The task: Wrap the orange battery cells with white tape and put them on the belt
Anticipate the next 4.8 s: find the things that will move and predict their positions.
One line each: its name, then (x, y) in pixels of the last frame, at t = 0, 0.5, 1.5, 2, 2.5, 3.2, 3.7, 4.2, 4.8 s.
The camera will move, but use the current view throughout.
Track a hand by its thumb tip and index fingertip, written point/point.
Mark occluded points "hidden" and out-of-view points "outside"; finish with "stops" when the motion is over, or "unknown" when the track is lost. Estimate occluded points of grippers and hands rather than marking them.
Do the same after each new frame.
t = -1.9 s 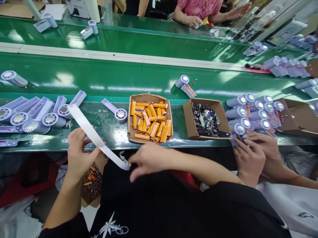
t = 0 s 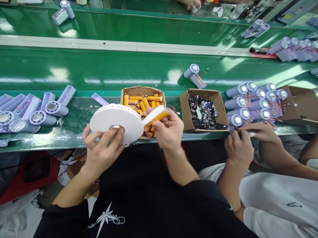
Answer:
white tape roll: (116, 125) (90, 129) (87, 133) (87, 133) (87, 133) (87, 133) (87, 133) (80, 135) (82, 127)
orange battery cell: (157, 117) (181, 109) (184, 121) (143, 73) (128, 79) hidden hidden (158, 76) (178, 73)
lavender handheld fan housing: (101, 100) (101, 100) (114, 79) (117, 83) (122, 83) (126, 82) (132, 81) (150, 72) (171, 69)
left hand: (121, 141)/(127, 129) (95, 138)/(92, 125) (106, 92)/(110, 88) (118, 84)/(119, 84) (126, 81)/(123, 79) (130, 81)/(128, 78) (135, 78)/(132, 78) (88, 147)/(92, 131) (96, 139)/(92, 129)
right hand: (147, 122)/(145, 110) (180, 108)/(185, 93) (185, 123)/(191, 112) (140, 81)/(142, 64) (128, 84)/(126, 77) (131, 85)/(129, 83) (133, 89)/(132, 87) (150, 80)/(151, 78) (126, 165)/(127, 161)

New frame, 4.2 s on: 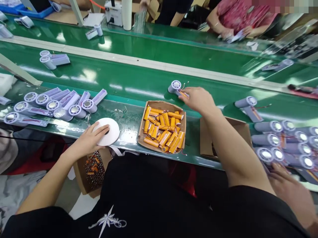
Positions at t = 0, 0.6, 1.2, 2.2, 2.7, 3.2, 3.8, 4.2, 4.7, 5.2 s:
white tape roll: (106, 131) (116, 126) (126, 135) (138, 134) (118, 128) stops
orange battery cell: (184, 95) (210, 96) stops
orange battery cell: hidden hidden (155, 125) (165, 129) (216, 118) (217, 139) (152, 79) (147, 88) (150, 91) (152, 91)
lavender handheld fan housing: (178, 90) (204, 91) stops
lavender handheld fan housing: (93, 102) (93, 102) (93, 102) (93, 102) (93, 102) (105, 98) (140, 91) (143, 92) (146, 92) (149, 92)
left hand: (105, 144)/(112, 130) (115, 139)/(117, 129) (120, 143)/(124, 137) (130, 143)/(138, 136) (117, 147)/(120, 133) (106, 102)/(105, 100) (141, 90)/(139, 91) (145, 86)/(143, 89) (149, 84)/(148, 87) (152, 83)/(150, 83)
right hand: (176, 97)/(177, 95) (137, 171)/(138, 167) (154, 132)/(150, 130) (153, 134)/(153, 127) (211, 119)/(219, 105) (201, 137)/(219, 127) (148, 89)/(149, 81) (147, 96)/(144, 90) (149, 94)/(147, 92) (151, 95)/(148, 92)

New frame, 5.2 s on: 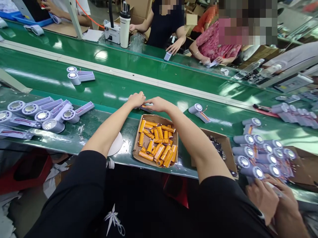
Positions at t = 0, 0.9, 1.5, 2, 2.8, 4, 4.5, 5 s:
white tape roll: (116, 143) (107, 139) (120, 147) (124, 147) (132, 147) (138, 146) (139, 151) (146, 173)
orange battery cell: (147, 106) (186, 114) stops
orange battery cell: hidden hidden (162, 128) (164, 134) (163, 144) (161, 144) (160, 151) (204, 137)
lavender handheld fan housing: (144, 106) (180, 110) stops
left hand: (146, 98)/(144, 97) (111, 155)/(111, 147) (114, 157)/(122, 151) (117, 157)/(126, 152) (122, 157)/(139, 153) (131, 155)/(144, 154) (127, 156)/(142, 160) (132, 170)/(143, 165)
right hand: (145, 108)/(142, 105) (127, 195)/(133, 195) (159, 131)/(159, 127) (157, 135)/(156, 124) (156, 143)/(150, 132) (156, 146)/(153, 132) (156, 150)/(152, 141) (207, 137)/(206, 128)

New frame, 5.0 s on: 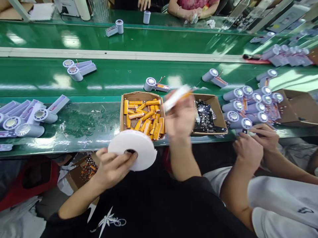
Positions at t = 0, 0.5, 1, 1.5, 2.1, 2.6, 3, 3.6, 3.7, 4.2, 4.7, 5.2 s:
white tape roll: (132, 151) (94, 125) (94, 125) (94, 125) (94, 125) (94, 125) (94, 125) (94, 125) (94, 125) (92, 124) (92, 121) (82, 118)
orange battery cell: (179, 99) (193, 110) (159, 66) (122, 72) (117, 77) (124, 86) (121, 86) (126, 77) (131, 74) (131, 74) (137, 76) (141, 75)
lavender handheld fan housing: (80, 71) (82, 68) (106, 76) (110, 79) (113, 84) (118, 86) (118, 84) (121, 76) (123, 72) (128, 76) (131, 77) (135, 77)
left hand: (122, 153)/(128, 145) (90, 80)/(88, 77) (107, 84)/(107, 84) (114, 86)/(115, 86) (117, 75)/(119, 77) (122, 76)/(122, 77) (124, 75)/(124, 76) (123, 71)/(119, 69) (118, 84)/(115, 77) (97, 136)/(95, 126) (95, 132)/(95, 124) (91, 131)/(88, 120)
right hand: (183, 98)/(184, 90) (191, 113)/(203, 107) (157, 75)/(164, 64) (119, 74)/(119, 67) (115, 79)/(117, 73) (122, 88)/(122, 82) (122, 90)/(123, 88) (131, 80)/(128, 76) (143, 85)/(140, 85) (144, 101)/(141, 103) (139, 77)/(141, 78) (139, 71)/(139, 69)

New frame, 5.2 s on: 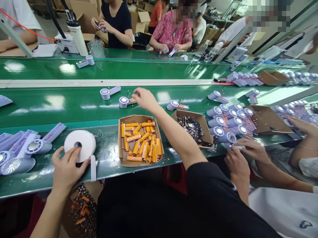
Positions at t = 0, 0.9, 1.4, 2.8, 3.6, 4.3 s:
white tape roll: (80, 145) (91, 151) (104, 148) (115, 148) (85, 154) (85, 154)
orange battery cell: hidden (125, 125) (126, 119) (146, 137) (186, 139) (156, 112)
lavender handheld fan housing: (110, 93) (110, 93) (110, 93) (110, 93) (138, 89) (129, 105)
left hand: (88, 157)/(85, 146) (96, 169)/(90, 160) (106, 165)/(104, 157) (125, 165)/(124, 154) (131, 100)/(128, 94) (128, 107)/(122, 106)
right hand: (133, 97)/(133, 95) (122, 127)/(127, 129) (122, 124)/(124, 121) (143, 143)/(141, 131) (185, 141)/(189, 136) (158, 116)/(159, 104)

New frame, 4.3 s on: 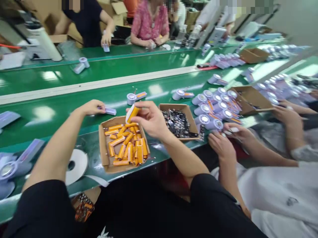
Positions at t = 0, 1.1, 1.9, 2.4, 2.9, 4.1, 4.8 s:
white tape roll: (74, 166) (74, 166) (74, 166) (74, 166) (65, 171) (95, 156) (97, 156)
orange battery cell: (132, 114) (113, 111) (120, 110) stops
orange battery cell: hidden hidden hidden hidden hidden (122, 131) (134, 126)
lavender handheld fan housing: (107, 110) (112, 113) (118, 110) (112, 104) (116, 113) stops
left hand: (108, 112)/(103, 111) (114, 105)/(114, 106) (119, 105)/(118, 107) (115, 98)/(112, 99) (70, 189)/(74, 177) (87, 181)/(92, 169) (89, 179)/(94, 167)
right hand: (129, 119)/(131, 106) (116, 115)/(112, 109) (119, 109)/(121, 109) (116, 100)/(116, 100) (142, 171)/(139, 171) (121, 136)/(123, 125) (131, 128)/(131, 120)

